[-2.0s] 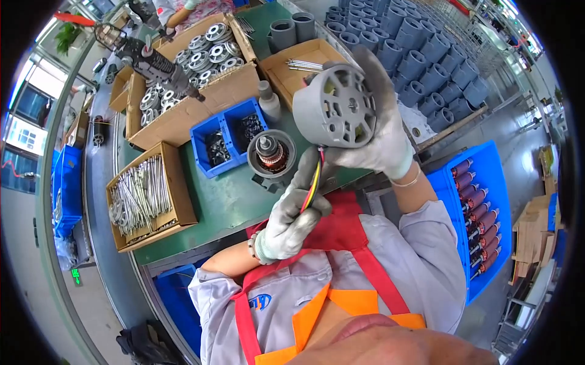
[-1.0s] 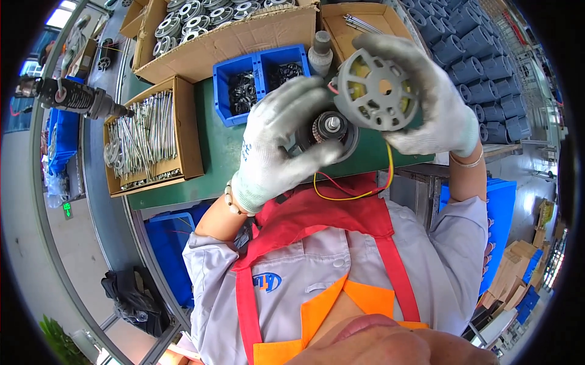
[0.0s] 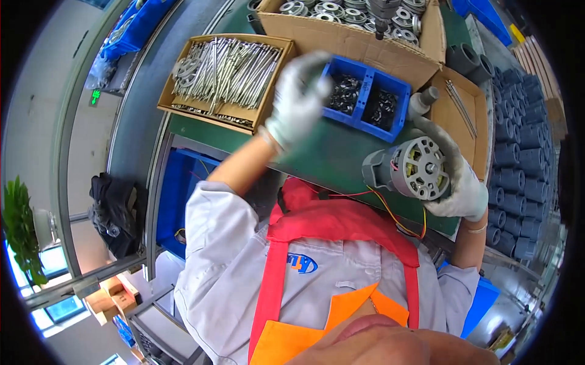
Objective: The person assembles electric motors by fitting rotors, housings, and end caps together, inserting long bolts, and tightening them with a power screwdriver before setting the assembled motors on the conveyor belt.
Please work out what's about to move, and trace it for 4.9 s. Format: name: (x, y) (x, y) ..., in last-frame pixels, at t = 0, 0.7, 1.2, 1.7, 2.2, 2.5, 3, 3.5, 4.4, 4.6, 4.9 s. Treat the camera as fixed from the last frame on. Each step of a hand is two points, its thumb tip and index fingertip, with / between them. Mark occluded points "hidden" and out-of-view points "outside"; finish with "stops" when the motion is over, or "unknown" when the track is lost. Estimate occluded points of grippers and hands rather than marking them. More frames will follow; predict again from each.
gray motor housing with rotor: (384, 171) (398, 172) (398, 172) (398, 172) (404, 174) hidden hidden hidden (395, 172) hidden hidden
long steel bolt: hidden hidden (374, 92) (475, 117) (431, 142) (431, 147) (434, 144) (436, 143) hidden hidden hidden
long steel bolt: hidden hidden (452, 97) (500, 184) (480, 210) (443, 218) hidden hidden hidden hidden hidden
left hand: (332, 85)/(325, 62) (214, 62)/(204, 58) (334, 77)/(351, 51) (463, 117)/(475, 113) (420, 168)/(427, 127) (410, 170)/(423, 133) (420, 180)/(428, 135) (422, 179)/(429, 135) (416, 197)/(420, 134) (420, 191)/(429, 132) (421, 203)/(429, 146)
right hand: (423, 208)/(427, 130) (529, 150)/(530, 115) (456, 109)/(458, 107) (532, 183)/(530, 175) (477, 211)/(482, 196) (427, 213)/(428, 190) (426, 227)/(426, 199) (425, 228)/(425, 204) (433, 168)/(431, 142) (436, 164)/(435, 145) (435, 174)/(435, 150)

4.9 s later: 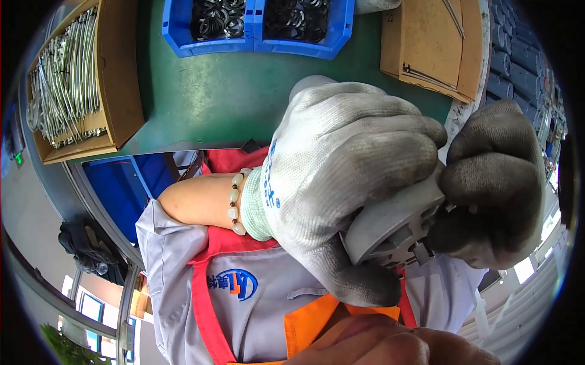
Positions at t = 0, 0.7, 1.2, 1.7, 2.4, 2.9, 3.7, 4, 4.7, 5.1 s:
gray slotted end cap with wires: (399, 226) (405, 224) (398, 231) (414, 199) (408, 186) (418, 194) (369, 179) (417, 234) (404, 202) (393, 198)
gray motor housing with rotor: hidden hidden (349, 205) (366, 219) (341, 227) (349, 236) (349, 209) (370, 273) (363, 245) (361, 237)
long steel bolt: hidden hidden hidden (438, 120) (426, 109) (440, 111) (440, 126) (440, 132) hidden hidden
long steel bolt: hidden hidden hidden (383, 193) (394, 170) (395, 171) (383, 188) (378, 194) (368, 169) (359, 174)
black power screwdriver: hidden hidden hidden hidden hidden hidden outside (527, 306) hidden outside
left hand: (389, 278)/(433, 171) (394, 265)/(431, 159) (357, 305)/(426, 162) (372, 146)/(425, 97) (376, 131)/(401, 81) (374, 129)/(402, 82) (358, 115)/(377, 76) (375, 157)/(431, 108) (360, 130)/(385, 79) (341, 104)/(356, 70)
right hand: (429, 237)/(445, 185) (429, 255)/(456, 215) (423, 246)/(461, 200) unknown

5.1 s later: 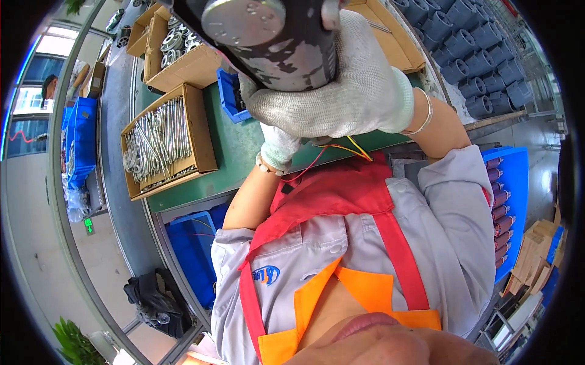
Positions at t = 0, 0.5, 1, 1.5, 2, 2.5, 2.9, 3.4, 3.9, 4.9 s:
gray slotted end cap with wires: (322, 106) (322, 114) (292, 119) (311, 110) (261, 103) (177, 192) (129, 236) (137, 208) (125, 214) (125, 214)
gray motor housing with rotor: (320, 133) (321, 134) (318, 129) (304, 133) (304, 132) (223, 178) (141, 241) (142, 227) (132, 230) (132, 230)
long steel bolt: hidden hidden hidden (306, 78) (234, 80) hidden hidden hidden hidden hidden
long steel bolt: (319, 122) (313, 126) (307, 131) (317, 127) (250, 137) hidden hidden hidden hidden hidden
black power screwdriver: (274, 41) (263, 24) outside outside stops
left hand: (298, 100)/(302, 86) (292, 100)/(292, 81) (274, 102)/(271, 78) (300, 133)/(297, 80) (296, 165)/(267, 92) (178, 238)/(169, 196) (136, 238)/(122, 251) (140, 216)/(126, 220) (135, 218)/(141, 212) (160, 246)/(154, 255)
right hand: (253, 115)/(234, 51) (250, 37)/(215, 31) (225, 34)/(211, 13) (348, 65)/(333, 19) (347, 130)/(330, 96) (259, 190)/(245, 174) (273, 64)/(264, 36) (303, 28)/(299, 28) (290, 42)/(286, 30) (239, 1)/(240, 0)

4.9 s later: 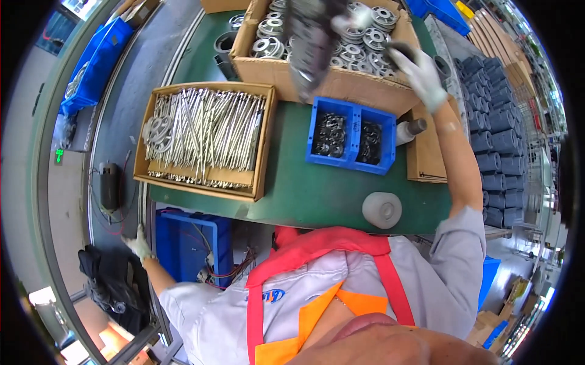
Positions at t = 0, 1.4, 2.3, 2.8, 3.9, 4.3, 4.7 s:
red rotor with copper windings: hidden (482, 301) (466, 282) (481, 293) (444, 231) (443, 237) (431, 232)
left hand: (139, 227)/(127, 232) (321, 119)/(316, 109) (309, 107)/(312, 94) (349, 151)/(348, 144) (384, 228)/(392, 196) (386, 228)/(393, 196) (389, 226)/(392, 191)
right hand: (391, 54)/(385, 49) (474, 256)/(483, 244) (465, 276)/(474, 279) (491, 290)/(490, 285) (436, 235)/(448, 210) (436, 236)/(449, 222) (417, 225)/(424, 209)

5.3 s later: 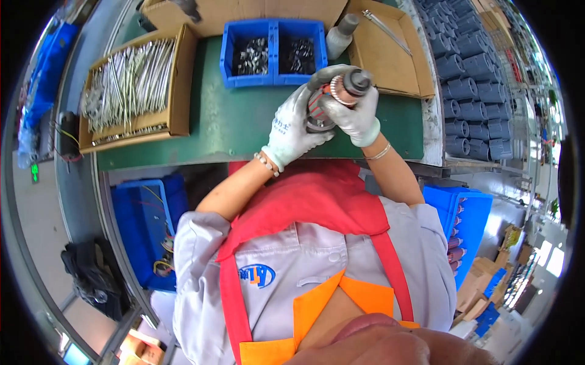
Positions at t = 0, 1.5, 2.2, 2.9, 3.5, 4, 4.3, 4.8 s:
round silver end cap: (319, 111) (279, 125) (318, 108) (318, 108) hidden hidden hidden hidden
red rotor with copper windings: (336, 94) (288, 115) (338, 102) stops
white and gray guide sleeve: (341, 36) (267, 107) (369, 59) (369, 59) (369, 59) (368, 61) stops
gray cylindrical motor housing: hidden (444, 111) (450, 114) (377, 174) outside (339, 84) (343, 92) (339, 97)
left hand: (330, 136)/(316, 88) (268, 132)/(262, 108) (261, 147)/(244, 119) (367, 211)/(399, 150) (404, 138)/outside (345, 133)/(363, 44) (350, 134)/(364, 47) (345, 134)/(357, 72)
right hand: (324, 98)/(329, 73) (449, 113)/(449, 111) (457, 114)/(458, 116) (394, 187)/(391, 174) (361, 112)/(364, 55) (366, 83)/(345, 23) (358, 97)/(347, 38) (380, 94)/(369, 53)

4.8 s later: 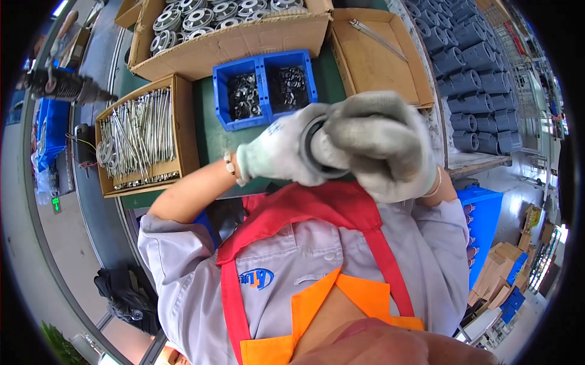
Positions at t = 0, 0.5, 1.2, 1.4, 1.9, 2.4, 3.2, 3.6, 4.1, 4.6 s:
red rotor with copper windings: (325, 150) (325, 150) (336, 155) (334, 155) (334, 156) (324, 154) (322, 153) (322, 153) (322, 153) hidden
white and gray guide sleeve: (331, 146) (334, 61) hidden hidden hidden (323, 62) stops
gray slotted end cap with wires: hidden hidden hidden hidden hidden hidden hidden (177, 254) (209, 185) (380, 191)
left hand: (330, 187)/(341, 117) (297, 201)/(281, 124) (306, 153)/(303, 123) (304, 153)/(306, 119) (314, 158)/(304, 120) (314, 166)/(304, 122) (181, 263)/(183, 267) (178, 259)/(175, 249) (170, 235)/(174, 209) (291, 207)/(322, 180)
right hand: (343, 178)/(328, 143) (344, 44)/(345, 24) (327, 176)/(325, 110) (331, 176)/(318, 115) (331, 177)/(320, 117) (343, 156)/(327, 96) (300, 75)/(293, 67) (309, 66)/(303, 62) (354, 144)/(317, 132) (343, 221)/(415, 183)

